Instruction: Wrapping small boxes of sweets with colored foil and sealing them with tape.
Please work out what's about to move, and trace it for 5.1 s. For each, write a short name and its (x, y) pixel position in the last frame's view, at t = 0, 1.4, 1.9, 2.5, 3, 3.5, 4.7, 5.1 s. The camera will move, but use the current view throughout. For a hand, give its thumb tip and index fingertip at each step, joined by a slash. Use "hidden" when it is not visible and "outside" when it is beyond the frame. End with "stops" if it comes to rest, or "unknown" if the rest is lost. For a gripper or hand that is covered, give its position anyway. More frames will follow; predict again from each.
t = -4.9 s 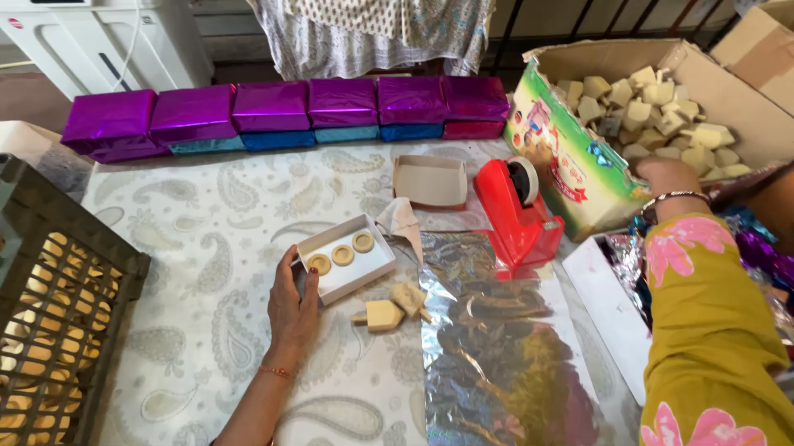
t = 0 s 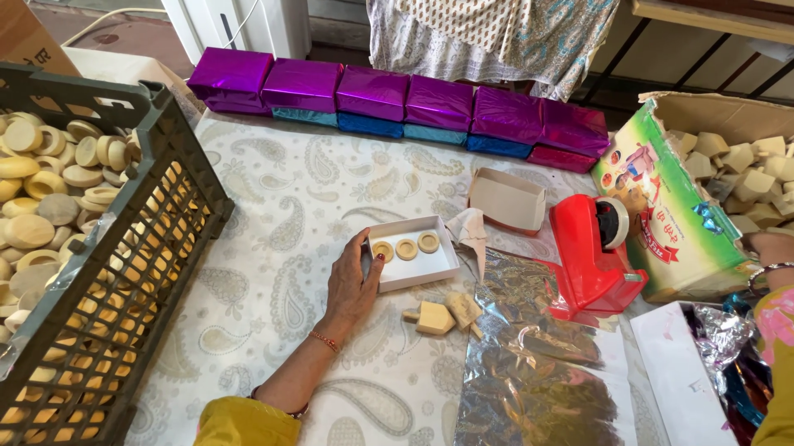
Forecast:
small white cardboard box: (412, 253) (413, 249) (394, 234) (387, 236) stops
white wiping cloth: (469, 234) (469, 234) (469, 234) (469, 234) (469, 234) (466, 229) (444, 316) (473, 317)
pale wooden spinning top: hidden hidden hidden (678, 170) (438, 280) (407, 267) hidden hidden
left hand: (379, 257)/(366, 231) (410, 289)/(402, 249) (394, 275)/(389, 252) (394, 275)/(387, 242) (430, 294)/(420, 250) (405, 264)/(392, 248) (445, 305)/(446, 279) (459, 327)/(461, 297)

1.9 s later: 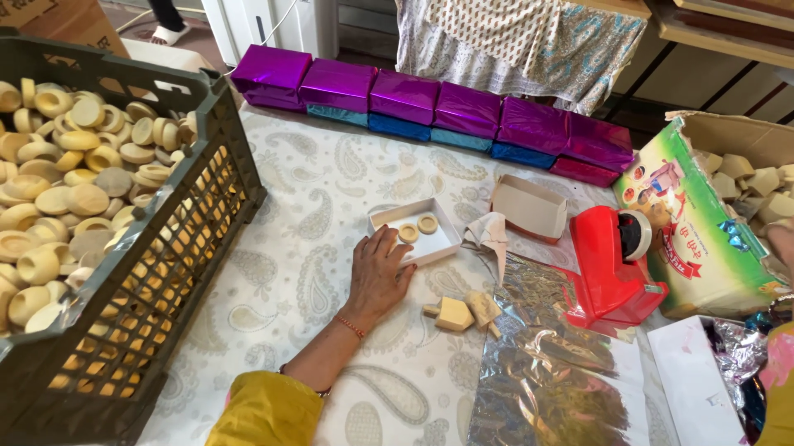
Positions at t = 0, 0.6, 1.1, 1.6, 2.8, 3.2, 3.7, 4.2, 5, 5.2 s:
white wiping cloth: (489, 237) (489, 237) (489, 237) (485, 232) (467, 307) (492, 313) (522, 299) (487, 322) (570, 278) (536, 287)
pale wooden spinning top: hidden (697, 184) (459, 276) (428, 264) hidden hidden (456, 279) (474, 291) (512, 318) (512, 312)
left hand: (414, 271)/(410, 249) (416, 269)/(412, 238) (450, 290)/(444, 247) (427, 261)/(414, 244) (466, 300)/(467, 276) (478, 322)/(480, 294) (453, 284)/(444, 263) (483, 312)/(485, 294) (509, 347)/(504, 284) (531, 339)/(518, 256)

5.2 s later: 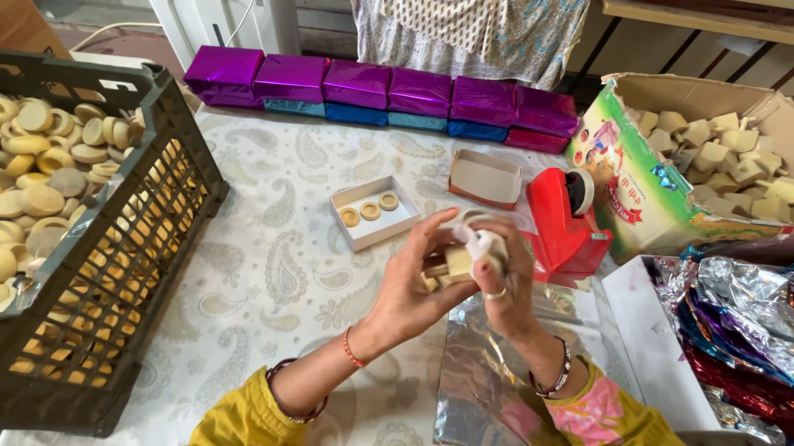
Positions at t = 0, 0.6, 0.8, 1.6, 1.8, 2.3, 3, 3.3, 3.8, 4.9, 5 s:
white wiping cloth: (479, 238) (543, 217) (546, 213) (557, 203) (508, 227) (533, 210) (513, 229) (544, 195) (527, 203) (497, 223) (497, 222)
pale wooden spinning top: (459, 263) (530, 246) (531, 249) (528, 242) (525, 242) (519, 243) (510, 230) (505, 224) (492, 217) (392, 192) (392, 192)
left hand: (478, 286)/(459, 209) (512, 263)/(494, 237) (504, 261)/(496, 256) (501, 256)/(487, 258) (493, 252)/(479, 253) (496, 249)/(484, 249) (496, 254)/(491, 256) (486, 240)/(485, 241) (461, 229)/(463, 224) (400, 203)/(386, 209) (402, 206)/(386, 212)
right hand: (486, 253)/(481, 226) (563, 222)/(548, 224) (577, 204)/(547, 210) (576, 187)/(547, 194) (520, 218)/(521, 210) (549, 201)/(528, 214) (501, 230)/(513, 216) (550, 191)/(532, 191) (529, 196)/(508, 206) (491, 218)/(485, 229) (490, 218)/(485, 229)

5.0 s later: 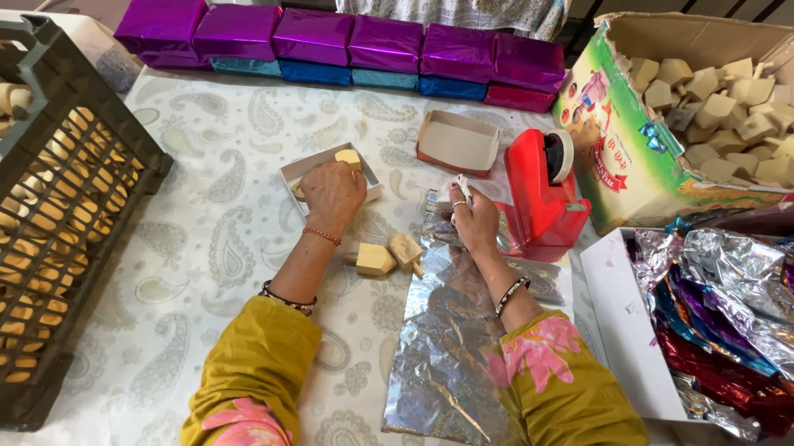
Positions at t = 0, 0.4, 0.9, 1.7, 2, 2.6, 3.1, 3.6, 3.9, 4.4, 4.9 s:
white wiping cloth: (462, 190) (461, 190) (460, 190) (400, 217) (425, 204) (409, 216) (413, 204) (411, 204) (439, 219) (434, 212) (446, 213)
darker wooden spinning top: (404, 249) (404, 249) (404, 249) (411, 235) (414, 229) (398, 214) (413, 234) (418, 233) (421, 233) (411, 226) (425, 229)
left hand: (360, 175)/(343, 182) (358, 175)/(340, 183) (389, 191)/(379, 182) (410, 232)/(405, 205) (419, 250)/(417, 215) (401, 223)/(409, 212) (400, 226)/(399, 223) (406, 233)/(410, 220) (407, 232)/(415, 217) (408, 228)/(409, 227) (410, 233)/(409, 221)
right hand: (453, 186)/(451, 197) (452, 187)/(451, 198) (452, 187)/(450, 198) (401, 213)/(399, 202) (430, 194)/(408, 200) (403, 219)/(404, 196) (428, 195)/(410, 205) (409, 205)/(406, 202) (452, 190)/(434, 204) (431, 203)/(423, 209) (463, 194)/(445, 214)

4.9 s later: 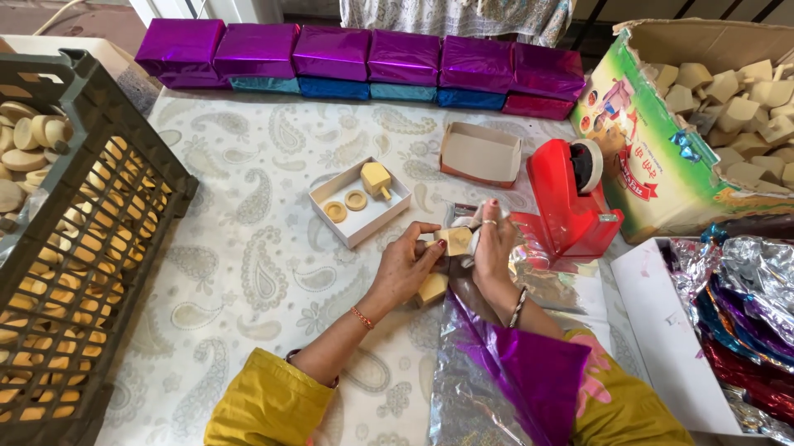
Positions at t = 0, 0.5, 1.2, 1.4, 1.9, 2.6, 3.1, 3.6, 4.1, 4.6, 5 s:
white wiping cloth: (475, 223) (467, 218) (447, 233) (463, 221) (441, 253) (508, 217) (464, 236) (468, 225) stops
darker wooden spinning top: (455, 240) (452, 249) hidden hidden hidden (452, 226) (358, 195) (352, 184) (357, 182) (363, 195) (359, 192)
left hand: (442, 245)/(439, 232) (448, 253)/(444, 236) (444, 252)/(433, 232) (453, 261)/(441, 239) (437, 243)/(444, 239) (428, 230)/(429, 226) (356, 197)/(346, 193) (365, 202)/(370, 195) (364, 213)/(375, 203) (399, 235)/(399, 233) (362, 198)/(354, 181)
right hand: (493, 204)/(474, 225) (462, 214)/(454, 229) (453, 221)/(449, 229) (466, 210)/(457, 228) (450, 232)/(446, 227) (523, 191)/(507, 223) (459, 213)/(469, 237) stops

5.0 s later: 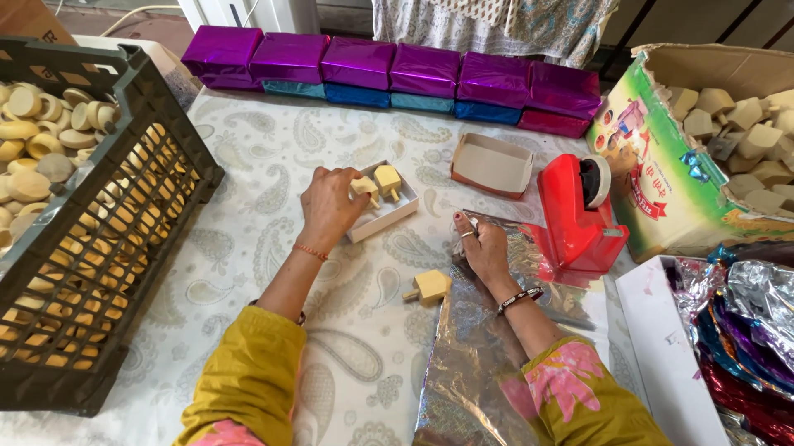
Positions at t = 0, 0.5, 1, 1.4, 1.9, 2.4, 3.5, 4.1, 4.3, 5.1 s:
white wiping cloth: (469, 227) (469, 228) (413, 256) (447, 249) (447, 243) (447, 250) (419, 250) (445, 254) (443, 257) (439, 252)
pale wooden spinning top: (432, 286) (432, 282) (433, 266) (434, 255) (430, 250) (433, 255) hidden (425, 252) (418, 244) (336, 186)
left hand: (365, 194)/(359, 178) (415, 295)/(396, 284) (411, 266)/(404, 261) (419, 269)/(412, 267) (413, 264)/(410, 257) (414, 266)/(412, 263) (412, 265)/(409, 262) (415, 260)/(412, 251) (410, 251)/(411, 242) (339, 200)/(344, 189)
right hand: (457, 216)/(465, 237) (458, 214)/(464, 237) (418, 245)/(424, 236) (438, 228)/(447, 239) (437, 234)/(436, 231) (443, 227)/(443, 238) (412, 251)/(416, 240) (441, 230)/(447, 238) stops

